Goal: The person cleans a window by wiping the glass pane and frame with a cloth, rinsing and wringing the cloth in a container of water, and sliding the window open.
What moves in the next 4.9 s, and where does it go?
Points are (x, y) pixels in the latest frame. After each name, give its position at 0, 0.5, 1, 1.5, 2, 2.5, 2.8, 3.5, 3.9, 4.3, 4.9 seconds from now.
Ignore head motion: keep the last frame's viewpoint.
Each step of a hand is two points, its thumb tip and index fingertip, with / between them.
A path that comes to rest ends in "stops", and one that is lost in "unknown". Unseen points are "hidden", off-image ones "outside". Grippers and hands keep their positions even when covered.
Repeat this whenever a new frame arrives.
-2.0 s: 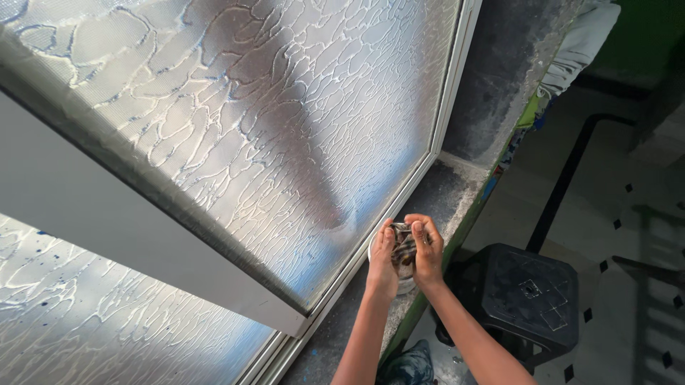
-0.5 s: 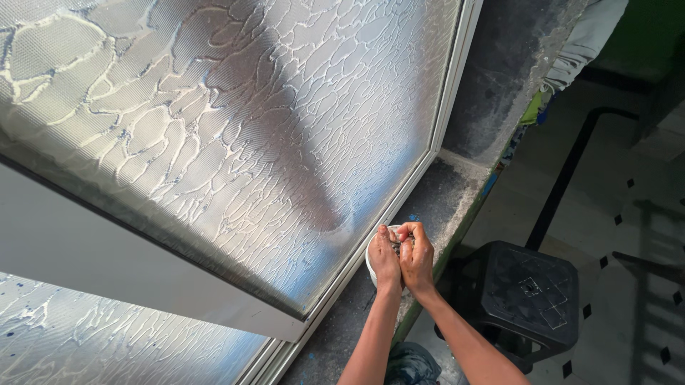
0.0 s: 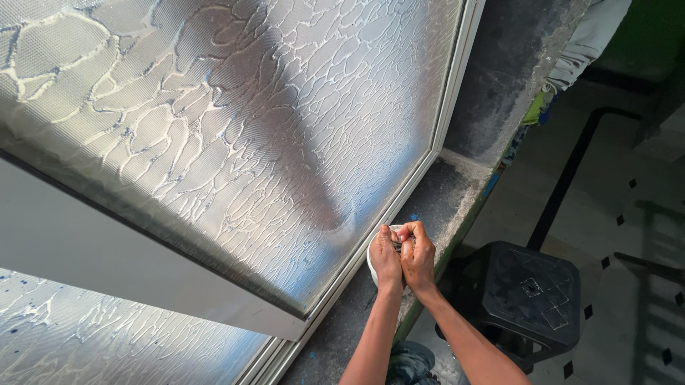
yellow and dark plaid cloth: (397, 244) (398, 246) (423, 244) (429, 313) (411, 345) outside outside outside (13, 330) (188, 322) (263, 342)
left hand: (382, 226)/(396, 241) (383, 226)/(396, 242) (402, 248)/(393, 225) (401, 299)/(404, 299) (378, 349)/(372, 348) outside outside outside (43, 358)/outside (189, 357)/(193, 328) (260, 377)/(264, 349)
right hand: (408, 240)/(402, 236) (408, 236)/(403, 237) (449, 224)/(433, 221) (430, 339)/(425, 291) (436, 311)/(426, 304) (318, 373)/(313, 333) outside/(284, 361) (209, 336)/(204, 323) (31, 331)/(8, 277) (195, 336)/(215, 289) (269, 356)/(283, 328)

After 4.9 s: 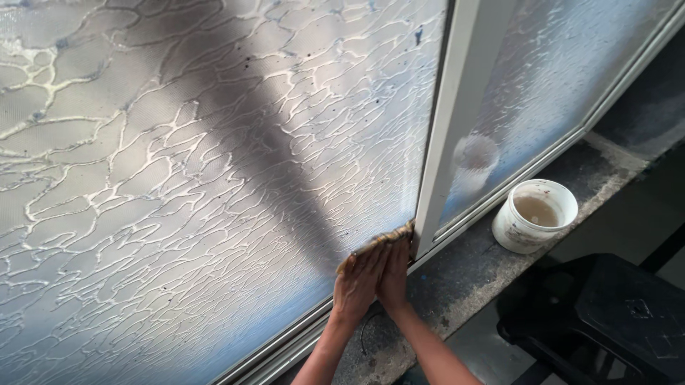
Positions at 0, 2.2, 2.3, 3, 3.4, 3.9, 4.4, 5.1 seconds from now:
yellow and dark plaid cloth: (379, 243) hidden hidden hidden hidden hidden hidden (298, 52)

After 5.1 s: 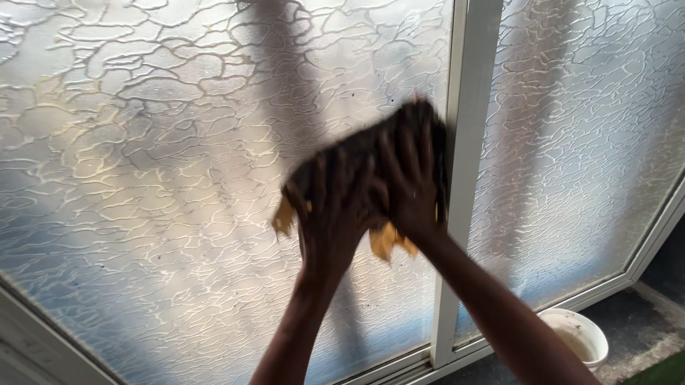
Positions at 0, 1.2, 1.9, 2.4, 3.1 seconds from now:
yellow and dark plaid cloth: (364, 166) outside (128, 302) outside outside
left hand: (383, 213)/(365, 164) outside (147, 354)/(84, 351) outside outside
right hand: (370, 176)/(384, 135) outside (95, 373)/(34, 343) outside outside

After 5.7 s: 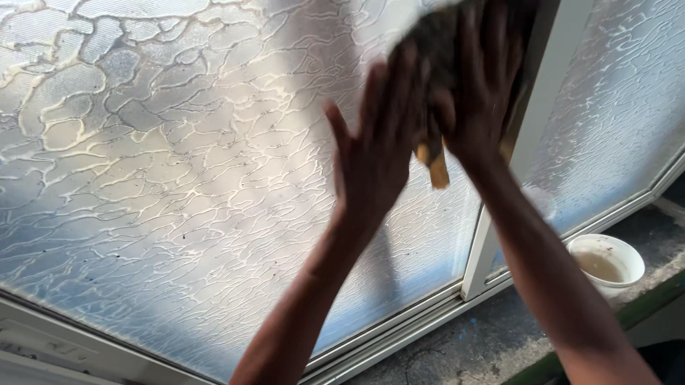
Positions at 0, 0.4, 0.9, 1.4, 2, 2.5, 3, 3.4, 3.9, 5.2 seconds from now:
yellow and dark plaid cloth: (449, 64) (402, 257) (220, 99) outside (265, 267) (337, 310) (389, 316) (471, 330) (558, 325) outside
left hand: (405, 119)/(413, 74) (359, 280)/(377, 253) (171, 150)/(126, 92) outside (247, 316)/(218, 301) (316, 345)/(305, 331) (369, 354)/(380, 332) (441, 324)/(450, 310) (532, 298)/(548, 287) (594, 265)/(597, 242)
right hand: (429, 94)/(458, 37) (387, 265)/(405, 232) (208, 145)/(183, 67) unknown

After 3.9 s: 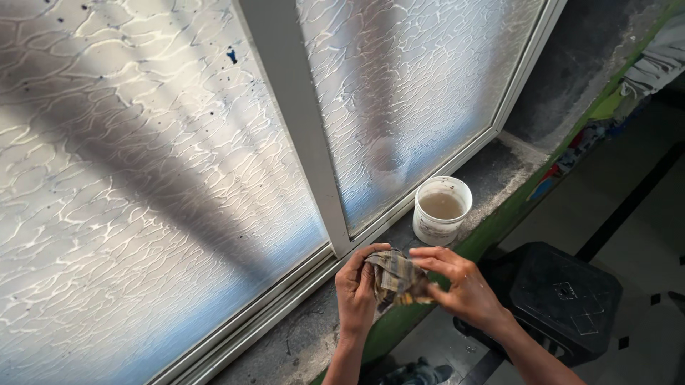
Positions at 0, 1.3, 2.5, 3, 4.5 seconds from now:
yellow and dark plaid cloth: (397, 276) (518, 113) (428, 208) (454, 188) (454, 186)
left hand: (372, 258)/(384, 245) (432, 212)/(434, 190) (430, 204)/(427, 181) (429, 201)/(426, 181) (428, 197)/(431, 179)
right hand: (426, 288)/(411, 257) outside (431, 228)/(428, 231) (471, 168)/(458, 171) (477, 162)/(460, 158)

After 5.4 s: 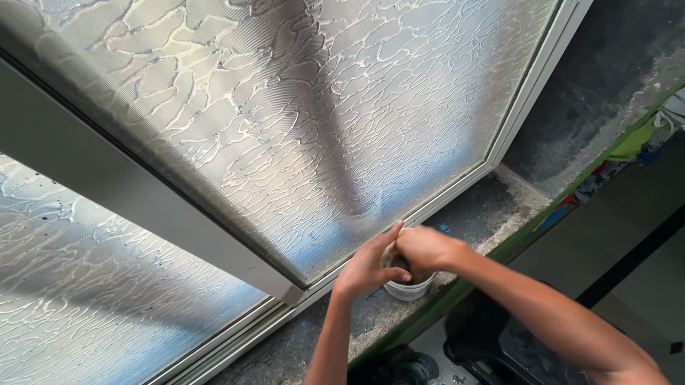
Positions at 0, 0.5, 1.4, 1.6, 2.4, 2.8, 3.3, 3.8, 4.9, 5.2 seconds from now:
yellow and dark plaid cloth: (400, 267) (422, 233) (407, 244) (397, 239) (406, 252) (407, 255) (405, 255) (416, 235) (406, 243) (404, 246)
left hand: (408, 280)/(398, 221) (400, 260)/(401, 243) (412, 243)/(403, 227) (398, 237)/(383, 213) (394, 273)/(393, 236) (394, 261)/(391, 243) (391, 267)/(387, 245) (400, 268)/(378, 201) (397, 218)/(403, 215) (396, 220)/(401, 212)
right hand: (411, 273)/(401, 262) (450, 214)/(420, 201) (415, 221)/(394, 227) (409, 241)/(390, 232) (409, 259)/(396, 233) (408, 259)/(399, 238) (407, 258)/(402, 239) (419, 253)/(403, 236) (402, 261)/(402, 237) (400, 263)/(400, 228)

